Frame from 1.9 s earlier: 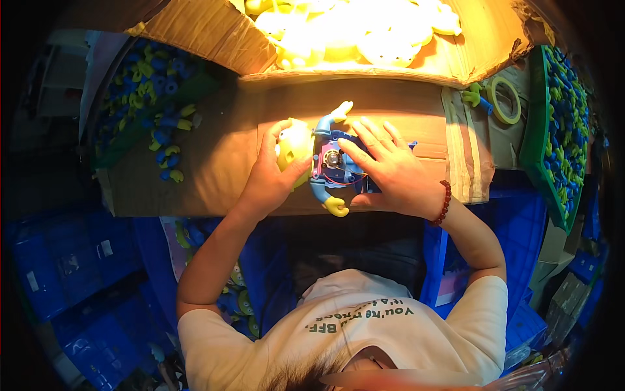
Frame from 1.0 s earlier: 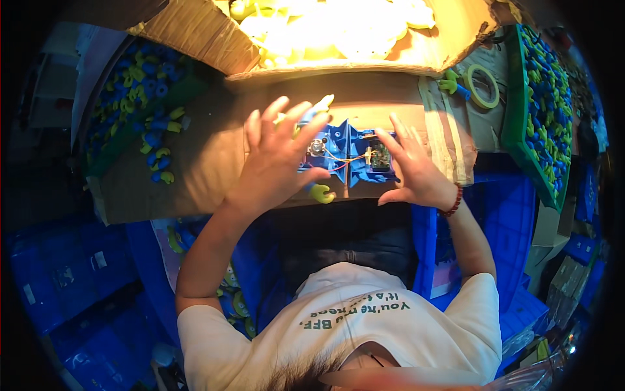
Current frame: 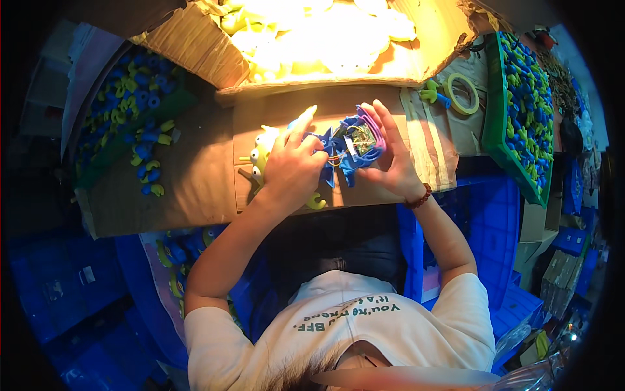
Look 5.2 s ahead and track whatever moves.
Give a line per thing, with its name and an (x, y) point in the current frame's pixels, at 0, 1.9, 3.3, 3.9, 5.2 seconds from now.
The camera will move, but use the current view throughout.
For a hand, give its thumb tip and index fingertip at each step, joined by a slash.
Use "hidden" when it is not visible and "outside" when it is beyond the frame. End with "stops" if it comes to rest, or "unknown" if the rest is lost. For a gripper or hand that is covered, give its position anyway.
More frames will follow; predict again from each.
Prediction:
yellow-green alien toy head: (266, 154) (264, 151) (285, 150) (278, 146) (309, 180)
blue toy body with arms: (342, 149) (311, 158) (315, 160) (312, 154) (343, 186)
left hand: (318, 162)/(320, 159) (296, 154)/(287, 125) (312, 185)/(292, 129) (309, 181)/(298, 130) (330, 190)/(319, 149)
right hand: (355, 172)/(375, 100) (336, 180)/(298, 137) (331, 184)/(307, 141) (333, 184)/(324, 136) (308, 158)/(303, 115)

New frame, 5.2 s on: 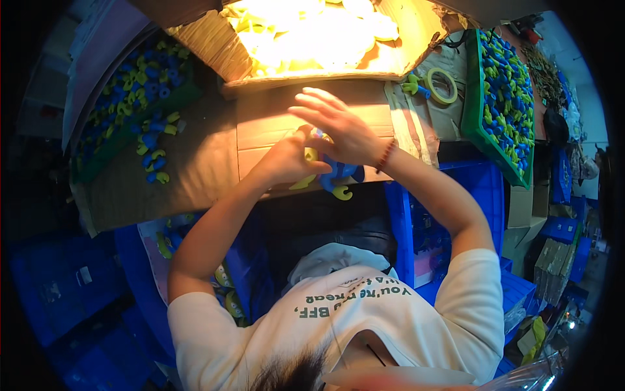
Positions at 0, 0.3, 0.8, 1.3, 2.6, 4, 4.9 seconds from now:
yellow-green alien toy head: (309, 159) (303, 150) (305, 150) (312, 153) (155, 326) hidden hidden
blue toy body with arms: (337, 166) (339, 167) (338, 154) (341, 165) (167, 320) hidden hidden
left hand: (325, 172)/(314, 137) (328, 176)/(321, 153) (331, 177)/(312, 143) (328, 171)/(317, 130) (172, 316)/(163, 326) (352, 163)/(363, 140) (361, 175)/(369, 151)
right hand: (306, 142)/(302, 105) (300, 138)/(296, 114) (283, 114)/(278, 103) (309, 127)/(314, 82) (319, 215)/(306, 200) (453, 245)/(452, 246) (436, 245)/(433, 241)

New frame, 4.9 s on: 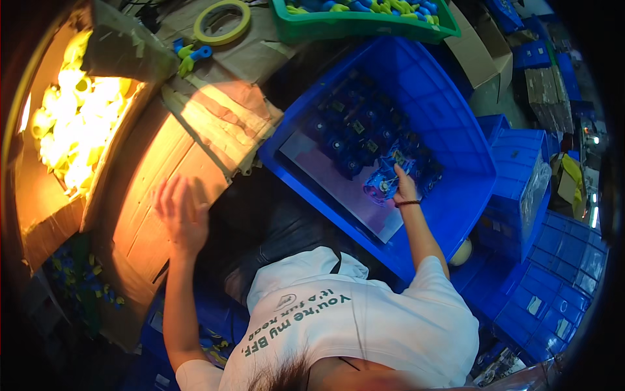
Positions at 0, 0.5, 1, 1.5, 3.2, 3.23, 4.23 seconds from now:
blue toy body shell with wiring: (389, 176) (177, 182) (151, 198) (159, 189) stops
left hand: (205, 200)/(186, 177) (160, 222)/(149, 200) (171, 217)/(121, 188) (189, 215)/(144, 173) (166, 196)/(162, 189) stops
right hand: (395, 166)/(391, 162) (177, 153)/(168, 157) (190, 201)/(167, 195) (182, 196)/(169, 190) (165, 190)/(158, 186) (163, 192)/(155, 186) (172, 181)/(167, 182)

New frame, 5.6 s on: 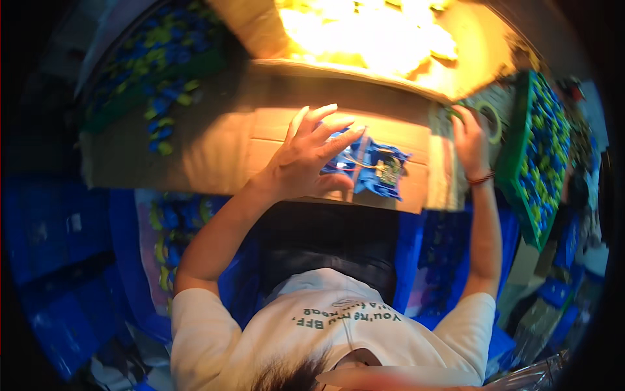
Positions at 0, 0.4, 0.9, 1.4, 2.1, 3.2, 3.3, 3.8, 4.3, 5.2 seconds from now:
blue toy body shell with wiring: (363, 164) (363, 164) (363, 164) (363, 164) (363, 164) (363, 164) (363, 164) (363, 164) (350, 160) (341, 151)
blue toy arm with yellow-green hand: hidden (458, 118) (457, 126) (431, 137) (338, 112) hidden hidden (339, 112) (338, 113) (335, 116)
blue toy arm with yellow-green hand: hidden hidden hidden (220, 144) (229, 136) (321, 187) stops
left hand: (349, 182)/(359, 132) (182, 117)/(184, 107) (187, 103)/(188, 93) (226, 162)/(232, 150) (233, 147)/(232, 136) (310, 174)/(328, 183) (309, 173)/(327, 185) (303, 173)/(310, 181) (320, 167)/(313, 158) (265, 141)/(266, 134)
right hand: (455, 119)/(456, 108) (458, 124)/(460, 110) (455, 133)/(453, 122) (433, 140)/(430, 128) (340, 117)/(328, 107) (340, 121)/(321, 114) (340, 123)/(321, 114) (360, 117)/(340, 98) (344, 142)/(324, 122) (311, 10)/(312, 12)

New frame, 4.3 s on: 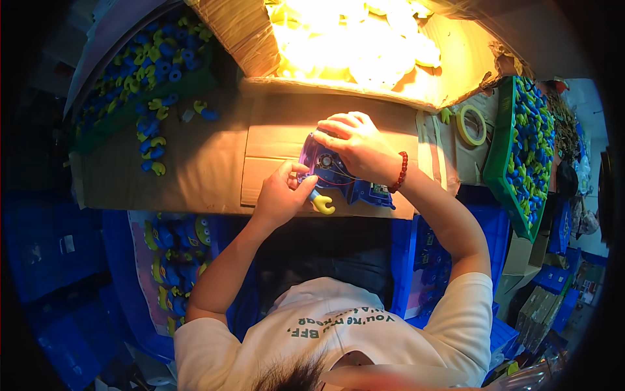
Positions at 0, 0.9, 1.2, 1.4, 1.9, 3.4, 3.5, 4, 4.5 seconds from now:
blue toy body shell with wiring: (344, 174) (339, 168) (339, 168) (339, 168) (342, 166) (345, 167) (345, 167) (350, 174) (366, 179)
yellow-green alien toy head: hidden hidden (327, 19) (331, 128) (273, 152) (298, 148) (298, 148) (300, 157) (292, 160)
left hand: (314, 182)/(307, 173) (258, 158)/(259, 152) (267, 148)/(268, 138) (252, 130)/(276, 101) (286, 159)/(267, 123) (309, 155)/(296, 126) (309, 155)/(296, 125) (312, 166)/(297, 131) (341, 194)/(354, 172)
right hand: (336, 156)/(316, 137) (296, 23)/(297, 26) (340, 42)/(335, 35) (350, 159)/(344, 148) (351, 194)/(349, 143) (345, 205)/(341, 153) (345, 204)/(341, 152) (357, 213)/(350, 154) (378, 207)/(392, 157)

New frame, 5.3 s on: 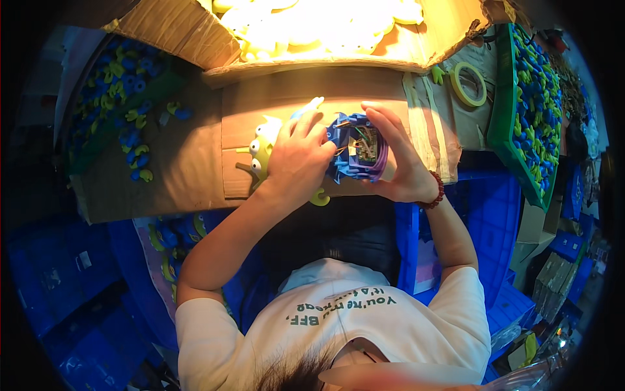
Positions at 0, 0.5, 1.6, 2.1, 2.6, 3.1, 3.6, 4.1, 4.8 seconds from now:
blue toy body shell with wiring: (344, 150) (316, 152) (308, 150) (311, 151) (309, 148) (314, 147) (319, 184) (322, 181) (325, 160)
blue toy arm with yellow-green hand: (308, 109) (307, 109) (309, 108) (312, 113) (312, 109) (314, 106) (319, 145) (320, 131) (320, 114)
blue toy arm with yellow-green hand: (318, 196) (303, 193) (304, 190) (310, 192) (309, 191) (309, 190) (317, 218) (321, 199) (319, 203)
yellow-green alien toy head: (266, 149) (277, 151) (284, 147) (288, 146) (286, 143) (285, 142) (275, 182) (281, 158) (288, 152)
left hand: (325, 156)/(324, 153) (286, 148)/(280, 119) (296, 152)/(284, 121) (308, 175)/(293, 112) (306, 173)/(286, 115) (304, 169)/(293, 112) (302, 209)/(282, 158) (308, 173)/(298, 138) (308, 180)/(285, 116)
right hand: (357, 184)/(367, 111) (328, 187)/(316, 125) (327, 177)/(295, 133) (325, 181)/(294, 136) (325, 175)/(314, 129) (321, 180)/(309, 121) (330, 207)/(335, 147) (286, 155)/(274, 116) (306, 129)/(322, 74)

